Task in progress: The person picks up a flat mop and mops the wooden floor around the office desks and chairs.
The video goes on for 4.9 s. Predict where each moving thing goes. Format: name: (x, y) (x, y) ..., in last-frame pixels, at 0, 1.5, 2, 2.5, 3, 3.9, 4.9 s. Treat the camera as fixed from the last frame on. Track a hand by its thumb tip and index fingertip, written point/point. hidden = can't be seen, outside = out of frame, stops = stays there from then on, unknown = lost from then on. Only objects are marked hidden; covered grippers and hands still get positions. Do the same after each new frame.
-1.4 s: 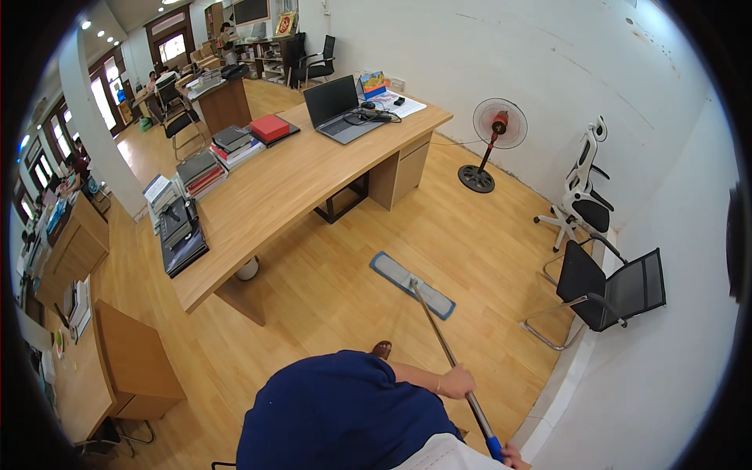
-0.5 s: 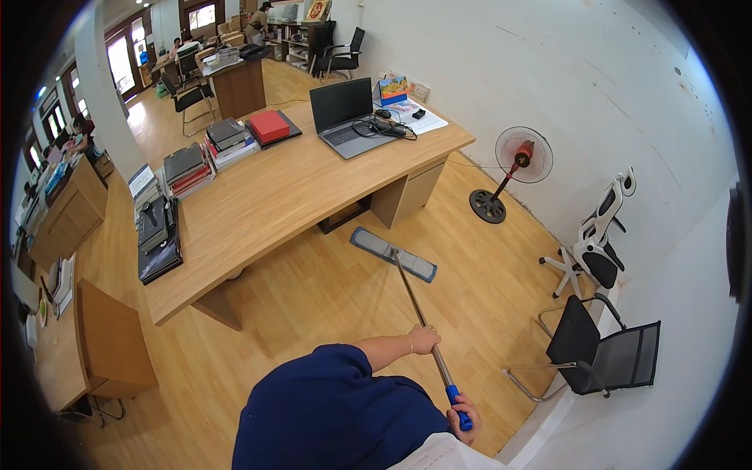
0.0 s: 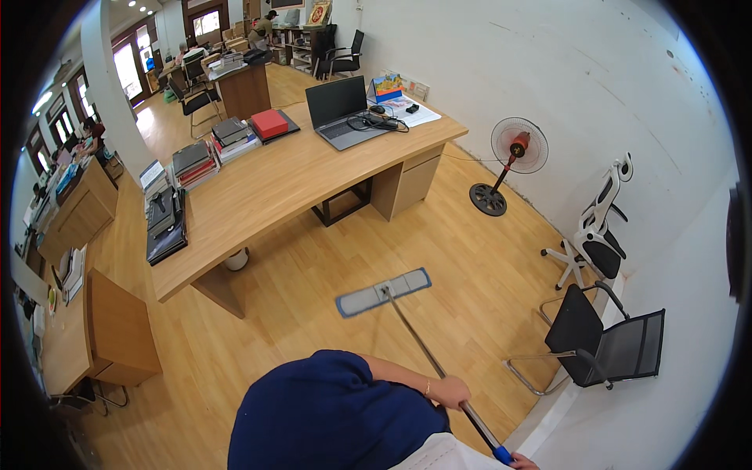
flat mop with metal pole and blue grip: (419, 341) (356, 261) (405, 325) (442, 336) (422, 288) (377, 233) (408, 215)
left hand: (459, 409)/(457, 401) (379, 294)/(379, 290) (443, 384)/(441, 380) (463, 371)/(461, 370) (428, 315)/(429, 311) (345, 279)/(351, 262) (370, 242)/(381, 228)
right hand: (499, 464)/(500, 460) (394, 338)/(399, 336) (491, 444)/(496, 437) (501, 427)/(502, 428) (427, 362)/(433, 361) (332, 267)/(341, 266) (370, 244)/(378, 245)

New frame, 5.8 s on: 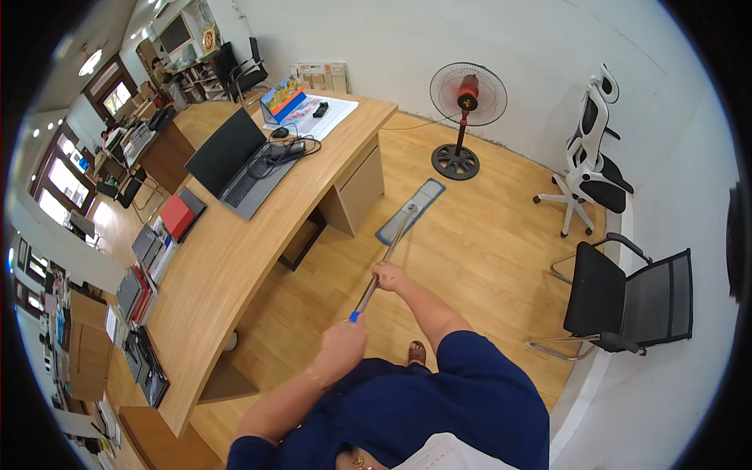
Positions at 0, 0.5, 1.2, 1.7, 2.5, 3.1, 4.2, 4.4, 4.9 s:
flat mop with metal pole and blue grip: (388, 254) (382, 285) (363, 374) (441, 284) (509, 237) (513, 193) (528, 165) (532, 177) (539, 226)
left hand: (358, 334)/(357, 320) (305, 377)/(314, 362) (276, 462)/(281, 446) (416, 338)/(421, 321) (516, 272)/(522, 272) (527, 247)/(527, 245) (524, 206)/(530, 199) (529, 224)/(536, 219) (535, 302)/(535, 300)
right hand: (377, 280)/(378, 278) (352, 319)/(353, 314) (340, 397)/(341, 392) (411, 329)/(409, 310) (512, 293)/(520, 283) (557, 268)/(555, 273) (525, 200)/(527, 203) (537, 231)/(541, 234) (580, 305)/(572, 320)

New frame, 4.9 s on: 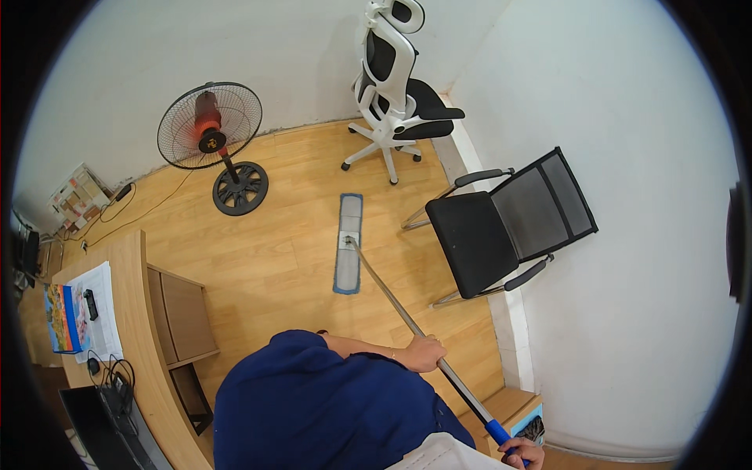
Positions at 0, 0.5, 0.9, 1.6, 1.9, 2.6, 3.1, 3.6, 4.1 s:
flat mop with metal pole and blue grip: (394, 302) (389, 254) (403, 275) (433, 293) (419, 265) (432, 357) (481, 372) (493, 346) (478, 382)
left hand: (436, 362)/(435, 360) (401, 284)/(401, 283) (417, 311)/(413, 308) (428, 311)/(428, 308) (413, 289)/(409, 284) (461, 393)/(442, 383) (482, 400)/(477, 395) (471, 362)/(469, 360) (486, 411)/(483, 408)
right hand: (508, 451)/(505, 456) (426, 381)/(433, 376) (457, 402)/(456, 404) (455, 409)/(460, 402) (403, 361)/(411, 359) outside outside (506, 433)/(495, 441) outside

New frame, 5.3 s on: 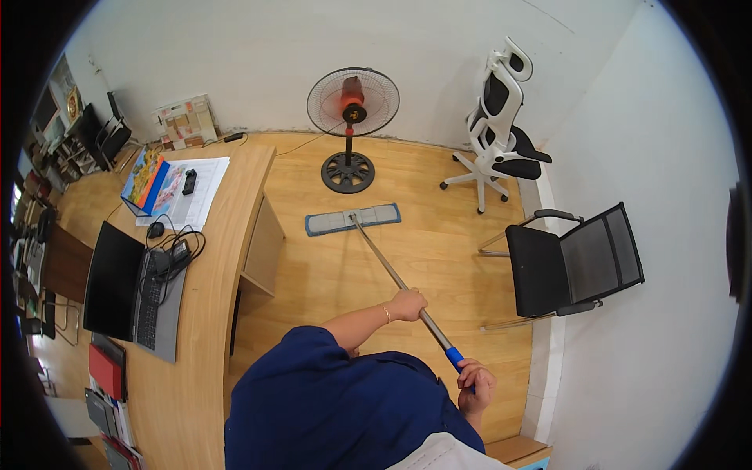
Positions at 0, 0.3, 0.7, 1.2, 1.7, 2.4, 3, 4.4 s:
flat mop with metal pole and blue grip: (390, 269) (363, 263) (362, 266) (363, 236) (352, 202) (305, 148) (305, 139) (282, 132)
left hand: (418, 313)/(417, 311) (397, 308)/(398, 307) (401, 329)/(404, 327) (410, 282)/(409, 279) (371, 250)/(368, 232) (271, 168)/(257, 163) (268, 168)/(253, 166) (270, 174)/(254, 174)
right hand: (481, 372)/(467, 385) (462, 360)/(450, 364) (460, 382)/(465, 368) (462, 310)/(458, 304) (413, 250)/(409, 244) (357, 175)/(354, 169) (382, 167)/(379, 164) (355, 139)/(350, 139)

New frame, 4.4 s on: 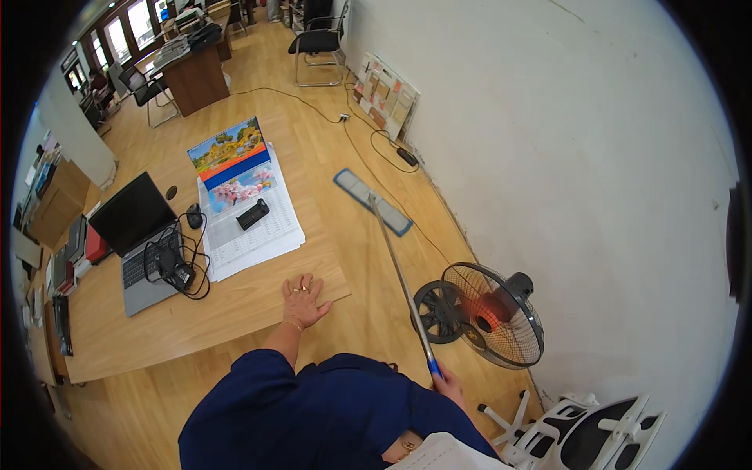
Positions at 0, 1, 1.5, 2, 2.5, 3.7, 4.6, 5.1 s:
flat mop with metal pole and blue grip: (398, 268) (363, 276) (357, 353) (352, 389) (379, 452) (372, 346) outside outside
left hand: (329, 304)/(319, 281) (328, 300)/(319, 278) (334, 310)/(335, 288) (386, 417)/(377, 413) outside (370, 350)/(367, 345) outside outside/(365, 468)
right hand: (433, 374)/(435, 361) (392, 365)/(395, 349) (391, 452)/(395, 436) outside outside (370, 457)/(374, 460) unknown

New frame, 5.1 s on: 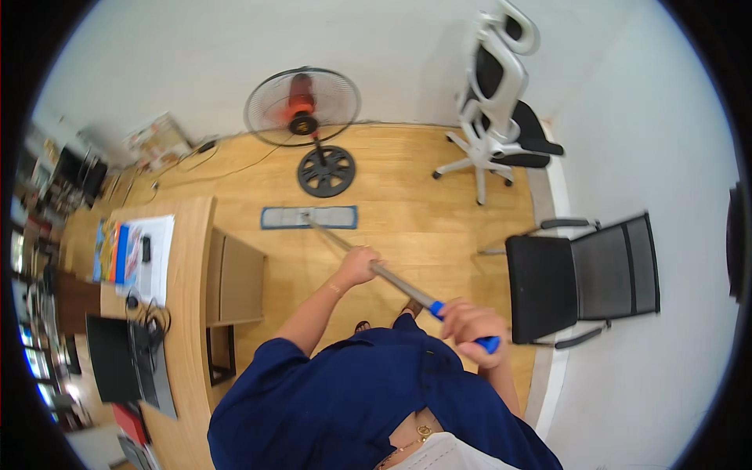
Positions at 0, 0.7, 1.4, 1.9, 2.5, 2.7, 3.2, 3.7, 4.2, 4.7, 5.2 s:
flat mop with metal pole and blue grip: (349, 248) (504, 287) (446, 303) (369, 312) (496, 363) (523, 375) (507, 394) (370, 393) (332, 451) (366, 466) (503, 431)
left hand: (383, 265)/(371, 266) (506, 320)/(503, 318) (474, 333)/(470, 330) (408, 322)/(395, 325) (507, 380)/(505, 378) (529, 395)/(528, 393) (520, 406)/(518, 404) (409, 378)/(403, 376) (401, 423)/(390, 426) (422, 430)/(404, 435) (507, 423)/(497, 420)
right hand: (459, 351)/(467, 347) (572, 424)/(572, 427) (547, 457)/(552, 447) (471, 465)/(468, 461) outside outside outside outside outside outside outside

